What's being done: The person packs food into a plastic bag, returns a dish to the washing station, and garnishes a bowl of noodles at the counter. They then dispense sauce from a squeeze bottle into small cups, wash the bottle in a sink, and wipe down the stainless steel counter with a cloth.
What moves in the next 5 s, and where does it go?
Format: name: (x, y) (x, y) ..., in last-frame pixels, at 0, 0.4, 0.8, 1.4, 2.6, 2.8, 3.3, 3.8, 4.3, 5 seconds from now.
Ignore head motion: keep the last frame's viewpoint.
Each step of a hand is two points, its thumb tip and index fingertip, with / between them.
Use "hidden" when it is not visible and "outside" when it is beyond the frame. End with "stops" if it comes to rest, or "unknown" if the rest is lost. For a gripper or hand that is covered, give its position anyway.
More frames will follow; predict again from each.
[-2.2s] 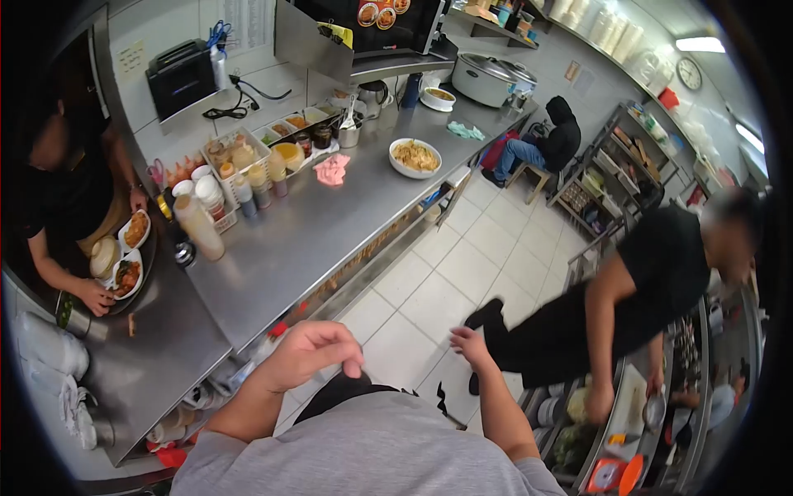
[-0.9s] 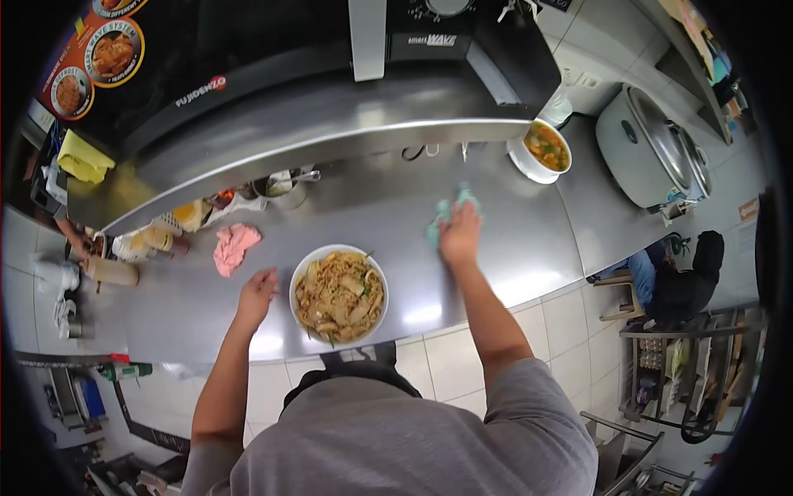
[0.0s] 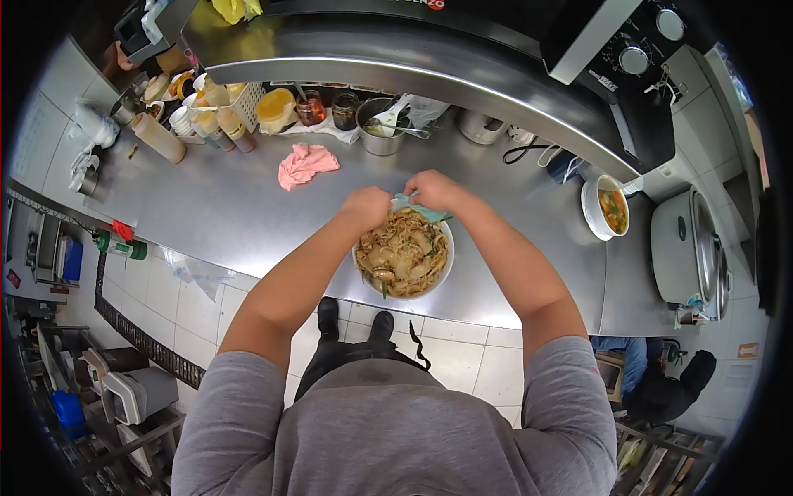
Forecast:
white bowl of noodles: (403, 252) (408, 245) (409, 247) (408, 259) (398, 214) (397, 215) (398, 214) (396, 234) (393, 245) (395, 244)
green cloth: (424, 210) (455, 238) (450, 225) (441, 294) (415, 287) (442, 220) (402, 303) (447, 244) (412, 207) (372, 199)
left hand: (390, 205)/(385, 205) (376, 212)/(373, 210) (397, 200)/(393, 198) (363, 242)/(364, 250) (377, 255)/(371, 244) (377, 249)/(381, 241) (373, 288)/(380, 278) (361, 243)/(358, 216) (357, 241)/(359, 219) (364, 205)/(362, 210)
right hand: (411, 207)/(409, 193) (452, 234)/(456, 219) (447, 227)/(451, 211) (441, 291)/(454, 285) (422, 277)/(425, 266) (452, 239)/(452, 224) (418, 292)/(416, 279) (449, 235)/(443, 232) (426, 214)/(424, 212) (376, 194)/(374, 194)

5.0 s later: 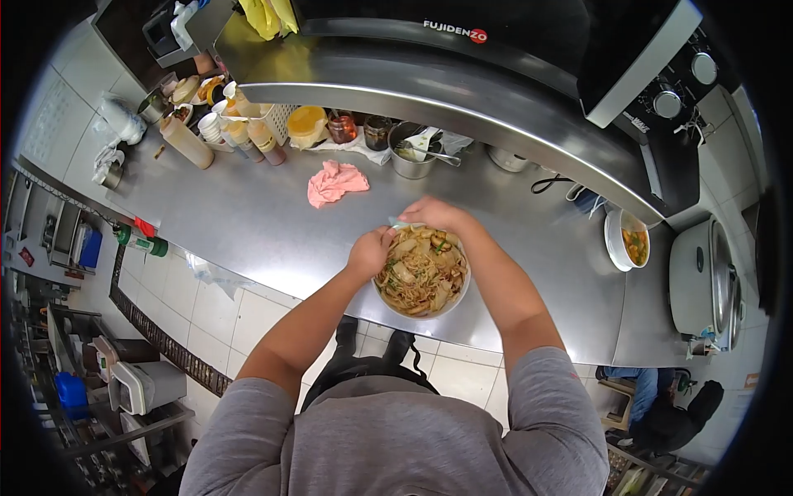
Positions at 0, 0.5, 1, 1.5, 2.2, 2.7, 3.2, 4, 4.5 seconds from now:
white bowl of noodles: (421, 270) (424, 268) (430, 250) (433, 254) (433, 254) (433, 254) (428, 249) stops
green cloth: (400, 223) (473, 265) (476, 307) (546, 370) (544, 375) (519, 296) (474, 221) (506, 248) (506, 248)
left hand: (393, 231)/(391, 234) (391, 235)/(390, 235) (393, 239)/(385, 233) (538, 386)/(536, 379) (551, 379)/(562, 366) (426, 236)/(427, 224) (422, 217)/(440, 213) (395, 205)/(392, 177) (428, 386)/(449, 370)
right hand: (405, 220)/(403, 219) (471, 279)/(469, 265) (506, 300)/(491, 287) (577, 389)/(574, 368) (565, 390)/(567, 384) (506, 288)/(510, 272) (468, 204)/(466, 193) (489, 310)/(484, 281) (467, 423)/(461, 414)

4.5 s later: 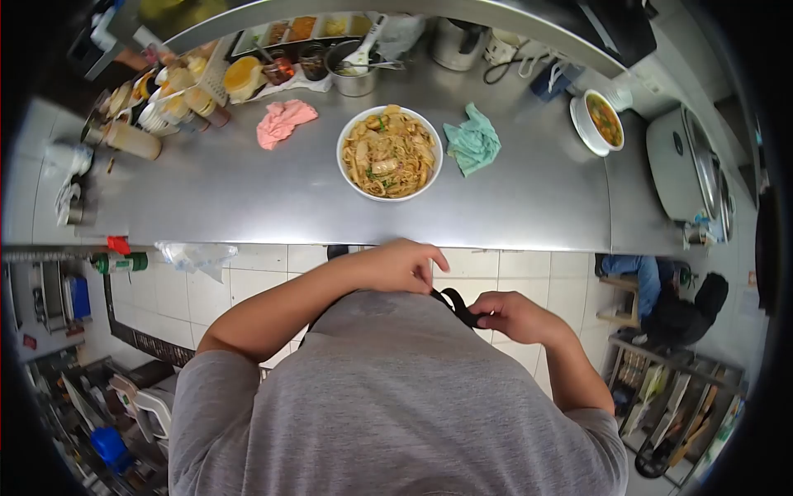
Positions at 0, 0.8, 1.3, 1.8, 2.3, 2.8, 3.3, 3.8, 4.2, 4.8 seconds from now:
white bowl of noodles: (389, 153) (389, 153) (389, 153) (389, 153) (388, 152) (369, 154) (336, 180) (238, 186) (193, 185) (184, 169)
green cloth: (472, 140) (472, 140) (472, 140) (472, 140) (399, 97) (401, 113) (308, 129) (305, 149) (246, 168) (217, 202)
left hand: (423, 288)/(441, 266) (377, 331)/(406, 309) (286, 361)/(300, 346) (286, 269)/(289, 242) (348, 135)/(351, 132) (325, 143)/(328, 134) (308, 142)/(305, 138) (207, 167)/(211, 161) (181, 207)/(190, 204) (179, 215)/(188, 221)
right hand: (477, 322)/(468, 314) (404, 356)/(414, 349) (329, 377)/(336, 363) (423, 245)/(434, 229) (398, 103)/(401, 99) (407, 121)/(409, 121) (307, 125)/(305, 134) (293, 153)/(288, 153) (219, 179)/(219, 173) (192, 212)/(192, 198)

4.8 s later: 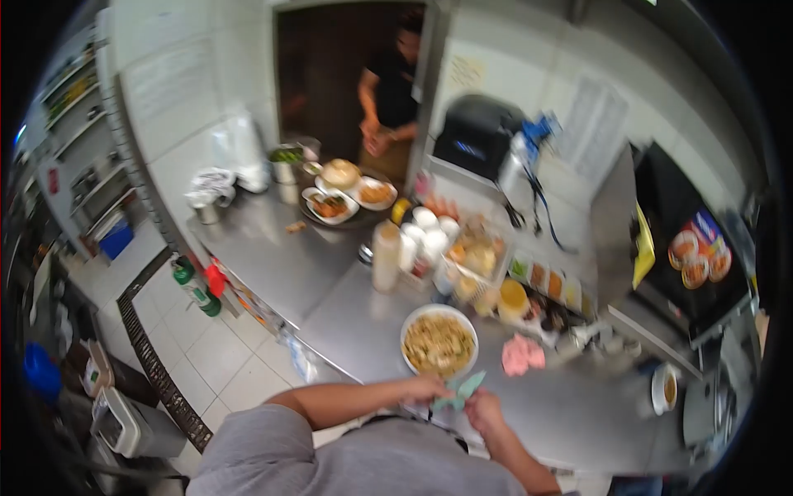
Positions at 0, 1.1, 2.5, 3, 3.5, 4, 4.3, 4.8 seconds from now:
white bowl of noodles: (439, 342) (439, 342) (439, 344) (413, 344) (276, 279) (262, 216) stops
green cloth: (460, 392) (494, 388) stops
paper order ticket: outside outside outside outside outside outside outside (255, 147)
pinch of chopped green onions: hidden hidden (439, 322) (409, 327) (274, 269) (262, 215) stops
left hand: (453, 394)/(446, 399) (397, 376)/(397, 380) (408, 333)/(412, 330) (374, 337)/(380, 330) (252, 292)/(255, 289) (236, 113)/(238, 103) outside (250, 155)/(256, 146)
right hand: (464, 398)/(463, 384) (512, 264)/(512, 264) (454, 315)/(453, 308) (480, 372)/(489, 360) (409, 304)/(414, 289) (357, 230)/(363, 215) (344, 229)/(352, 221) (340, 236)/(348, 234)

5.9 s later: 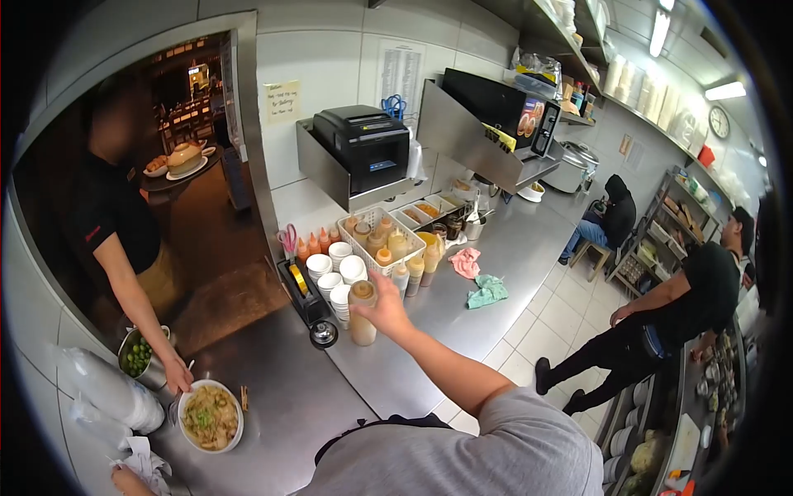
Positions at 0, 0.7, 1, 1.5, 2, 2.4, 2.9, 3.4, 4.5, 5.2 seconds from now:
large translucent squeeze bottle: (363, 314) (358, 388) (427, 390) (514, 382) outside outside outside (383, 383) (315, 350) (331, 355)
squeeze bottle cap: (363, 290) (403, 345) (494, 323) (584, 335) outside outside (392, 474) (436, 326) hidden (406, 315)
left hand: (122, 465)/(117, 464) (387, 434)/(342, 409) (478, 423)/(447, 424) (505, 392)/(516, 393) outside unknown
right hand: (358, 306)/(370, 274) (416, 387)/(408, 333) (504, 333)/(491, 321) (589, 347)/(585, 326) outside unknown

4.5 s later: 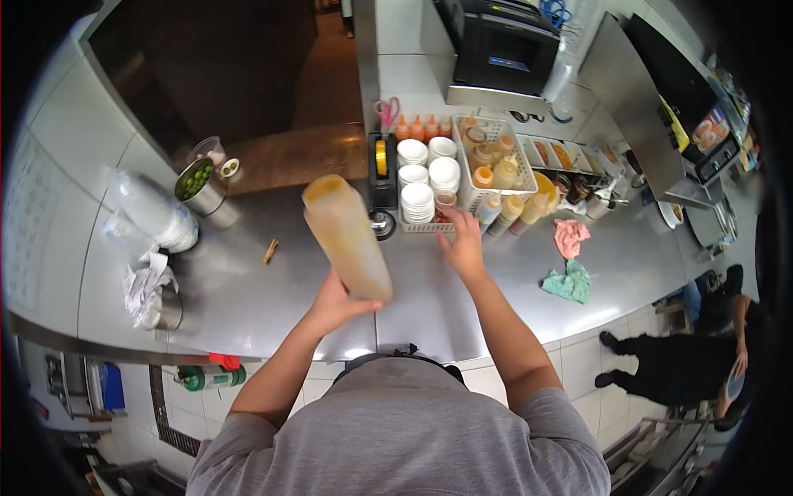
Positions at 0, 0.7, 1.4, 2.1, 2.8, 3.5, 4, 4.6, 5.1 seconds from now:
large translucent squeeze bottle: (348, 241) (349, 259) (435, 268) (415, 268) (424, 265) (422, 280) (418, 281) (416, 270) (412, 256)
left hand: (375, 300)/(373, 263) (366, 248)/(332, 211) (365, 303)/(360, 280) (422, 295)/(406, 253) (422, 298)/(408, 255) (405, 307)/(389, 256) (400, 306)/(384, 255) (414, 295)/(402, 249) (414, 287)/(401, 252)
right hand: (441, 237)/(448, 214) (418, 293)/(415, 287) (455, 267)/(465, 241) (419, 300)/(430, 243) (416, 287)/(437, 225) (420, 301)/(433, 257) (419, 298)/(434, 256) (413, 291)/(429, 238) (457, 256)/(505, 217)

